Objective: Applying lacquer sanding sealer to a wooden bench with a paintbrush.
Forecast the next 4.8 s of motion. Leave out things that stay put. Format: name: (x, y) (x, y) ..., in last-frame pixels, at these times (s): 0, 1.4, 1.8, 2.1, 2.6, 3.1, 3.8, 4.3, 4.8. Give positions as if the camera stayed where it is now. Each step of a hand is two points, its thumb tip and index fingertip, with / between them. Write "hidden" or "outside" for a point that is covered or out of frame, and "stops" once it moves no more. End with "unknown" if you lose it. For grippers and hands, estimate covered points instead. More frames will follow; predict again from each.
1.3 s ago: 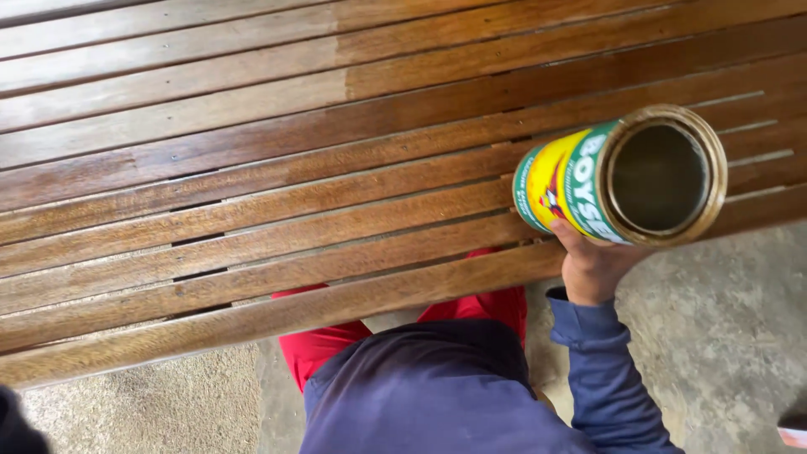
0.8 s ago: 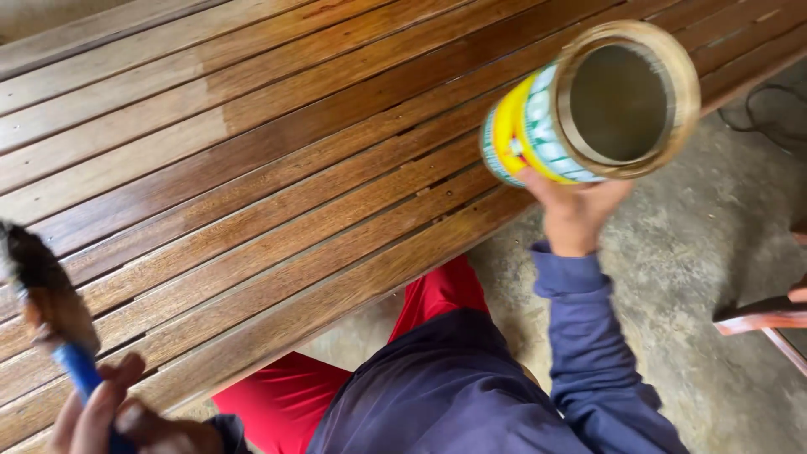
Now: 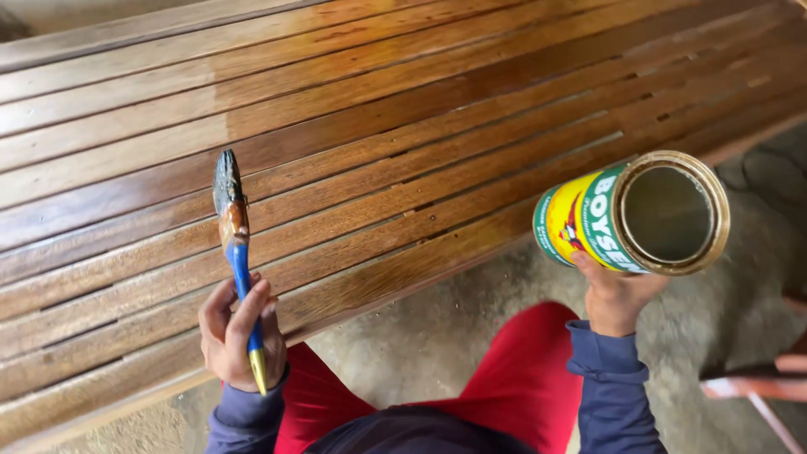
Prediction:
green and yellow Boysen sealer can: (630, 216) (527, 169) (589, 37) outside hidden hidden hidden outside outside
blue-handled paintbrush: (238, 259) hidden (427, 336) hidden hidden hidden hidden hidden hidden
right hand: (579, 253)/(653, 219) (525, 182)/(544, 127) (599, 56)/outside outside unknown

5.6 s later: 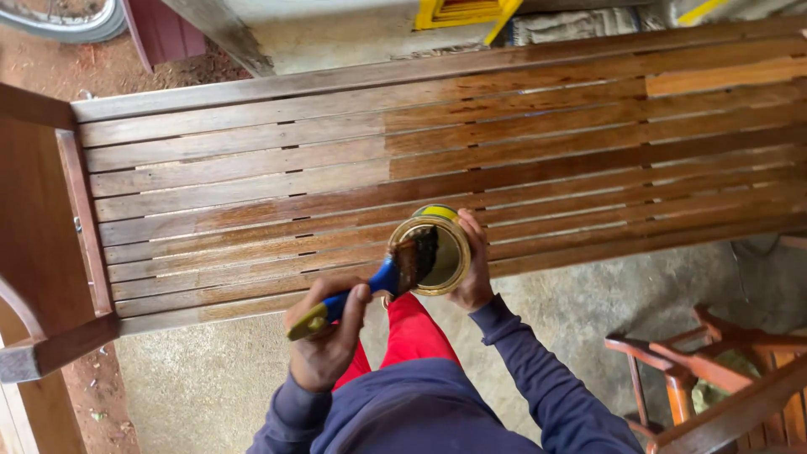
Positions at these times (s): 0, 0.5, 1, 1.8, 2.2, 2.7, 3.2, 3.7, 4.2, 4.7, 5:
green and yellow Boysen sealer can: (430, 248) (396, 231) (335, 206) (321, 196) (349, 200) (353, 208) (345, 210) (346, 212) (345, 213) (347, 214) (351, 212)
blue-handled paintbrush: (376, 281) (315, 232) (230, 205) (208, 208) (178, 167) (142, 160) (145, 148) (117, 132) (115, 144) (154, 142) (265, 129)
left hand: (360, 288)/(360, 283) (296, 232)/(301, 232) (199, 206)/(210, 207) (168, 206)/(179, 207) (158, 173)/(163, 170) (134, 162)/(135, 162) (168, 159)/(168, 157) (138, 138)/(135, 140) (135, 149)/(133, 152) (174, 148)/(174, 149) (266, 136)/(260, 135)
right hand: (426, 271)/(459, 222) (370, 259)/(417, 211) (312, 228)/(353, 186) (301, 216)/(329, 188) (324, 225)/(349, 195) (329, 235)/(353, 206) stops

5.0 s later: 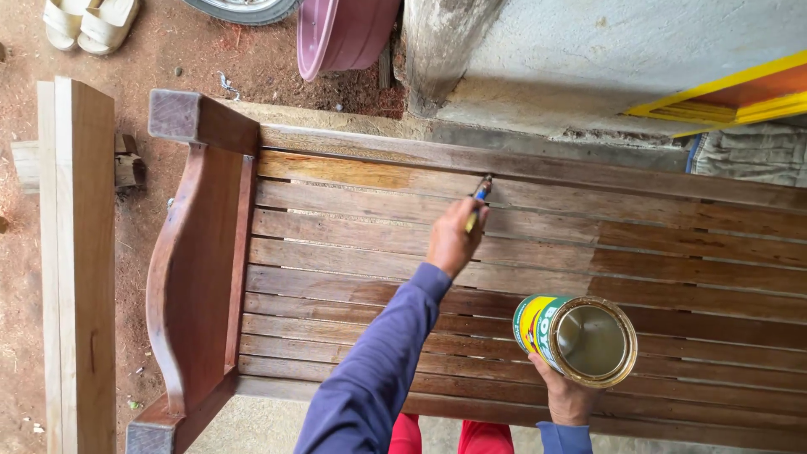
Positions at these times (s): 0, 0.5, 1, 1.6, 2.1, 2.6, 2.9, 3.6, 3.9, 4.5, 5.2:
green and yellow Boysen sealer can: (575, 338) (578, 338) (584, 342) (578, 338) (585, 340) (585, 335) (590, 334) (619, 335) (611, 334) stops
blue-handled paintbrush: (479, 198) (256, 157) (368, 154) (426, 151) (282, 123) (509, 188) (321, 150) (394, 145) (288, 124) (414, 171) (492, 187)
left hand: (478, 207)/(471, 204) (275, 171)/(274, 172) (364, 153)/(360, 152) (422, 164)/(426, 152) (295, 130)/(293, 129) (501, 191)/(499, 186) (337, 153)/(328, 157) (385, 147)/(384, 142) (302, 126)/(301, 117) (407, 202)/(415, 192) (484, 214)/(486, 207)
right hand: (532, 355)/(568, 328) (535, 356)/(569, 330) (540, 357)/(575, 332) (535, 357)/(563, 333) (541, 356)/(573, 333) (540, 353)/(570, 329) (547, 351)/(580, 328) (575, 350)/(613, 326) stops

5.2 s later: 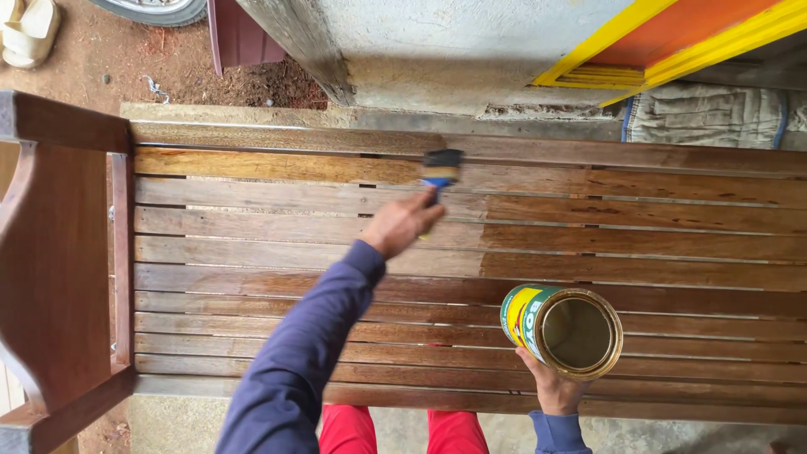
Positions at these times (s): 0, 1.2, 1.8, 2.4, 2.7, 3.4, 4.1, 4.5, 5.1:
green and yellow Boysen sealer can: (562, 329) (558, 332) (559, 331) (544, 332) (535, 332) (496, 333) (460, 313) (459, 319) (458, 330)
blue-handled paintbrush: (435, 185) (271, 158) (357, 179) (434, 217) (309, 201) (363, 231) (396, 399) (437, 380) (446, 375)
left hand: (428, 215)/(431, 206) (283, 189)/(292, 179) (349, 194)/(354, 184) (428, 242)/(437, 237) (308, 228)/(319, 220) (361, 257)/(369, 246) outside/(370, 431) (411, 447)/(436, 419) (424, 429)/(449, 405)
right hand: (519, 350)/(564, 321) (515, 351)/(555, 324) (516, 348)/(553, 321) (503, 351)/(540, 322) (496, 353)/(527, 322) (458, 354)/(488, 323) (445, 335)/(508, 300) (452, 339)/(495, 309) (450, 354)/(488, 316)

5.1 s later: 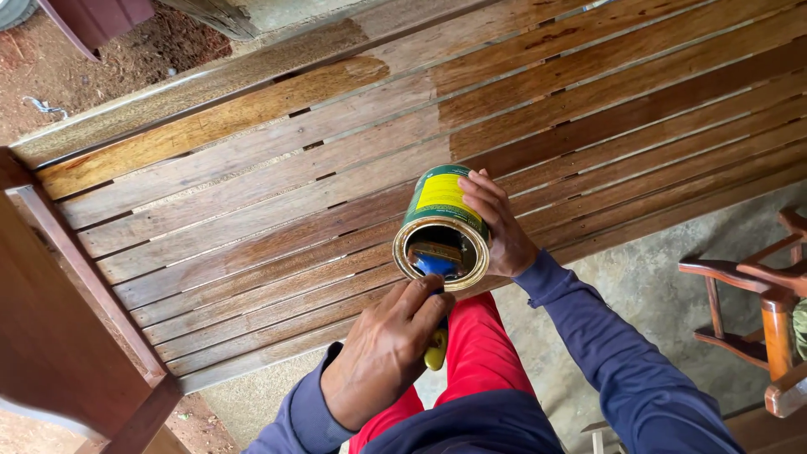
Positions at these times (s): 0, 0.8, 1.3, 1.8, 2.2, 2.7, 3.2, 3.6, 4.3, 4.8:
green and yellow Boysen sealer can: (444, 226) (442, 228) (455, 220) (449, 210) (450, 211) (445, 212) (446, 216) (466, 209) (567, 159) (565, 184)
blue-handled paintbrush: (436, 275) (442, 276) (439, 273) (413, 252) (421, 259) (422, 258) (429, 258) (398, 229) (406, 82) (325, 99)
left hand: (435, 334)/(450, 302) (441, 332)/(454, 301) (444, 310)/(441, 291) (390, 280)/(386, 272) (399, 285)/(392, 279) (410, 279)/(404, 273) (422, 276)/(415, 268) (350, 238)/(354, 236) (372, 101)/(372, 104) (303, 108)/(303, 108)
right hand: (448, 253)/(465, 197) (448, 260)/(465, 203) (454, 251)/(483, 191) (440, 237)/(488, 175) (438, 241)/(491, 176) (440, 241)/(485, 181) (440, 244)/(483, 184) (444, 244)/(499, 170) (532, 204)/(555, 165) (533, 222)/(561, 185)

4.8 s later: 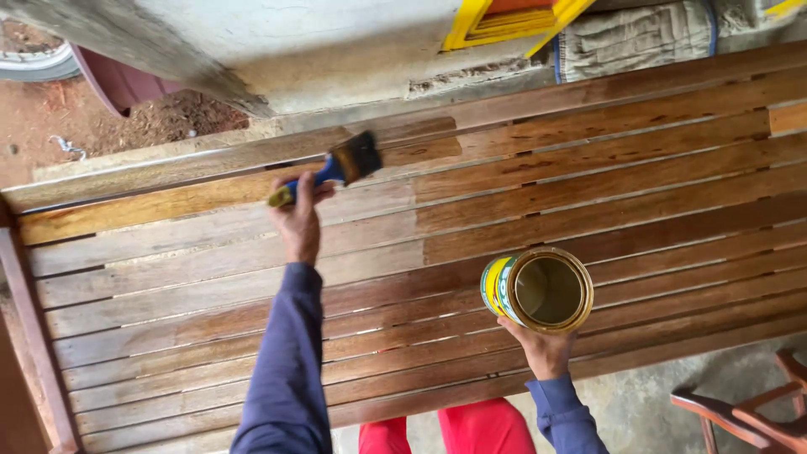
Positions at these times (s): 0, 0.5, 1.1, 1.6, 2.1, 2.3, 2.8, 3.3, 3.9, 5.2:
green and yellow Boysen sealer can: (537, 289) (589, 273) (717, 278) (690, 268) (695, 270) (681, 275) (619, 282) (604, 282) (608, 286) (643, 280)
blue-handled paintbrush: (328, 172) (342, 145) (590, 93) (429, 130) (508, 125) (338, 171) (442, 132) (327, 169) (391, 134) (570, 121)
left hand: (306, 176)/(306, 176) (359, 159)/(354, 153) (574, 91)/(576, 89) (436, 137)/(435, 119) (499, 130)/(497, 129) (330, 171)/(327, 174) (457, 161)/(464, 136) (306, 172)/(314, 168) (399, 149)/(411, 135) (553, 123)/(563, 118)
right hand: (503, 320)/(533, 289) (559, 311)/(586, 275) (674, 302)/(721, 271) (653, 296)/(700, 263) (655, 299)/(701, 263) (647, 303)/(687, 268) (586, 318)/(617, 282) (571, 318)/(602, 280) (576, 321)/(609, 282) (606, 310)/(648, 277)

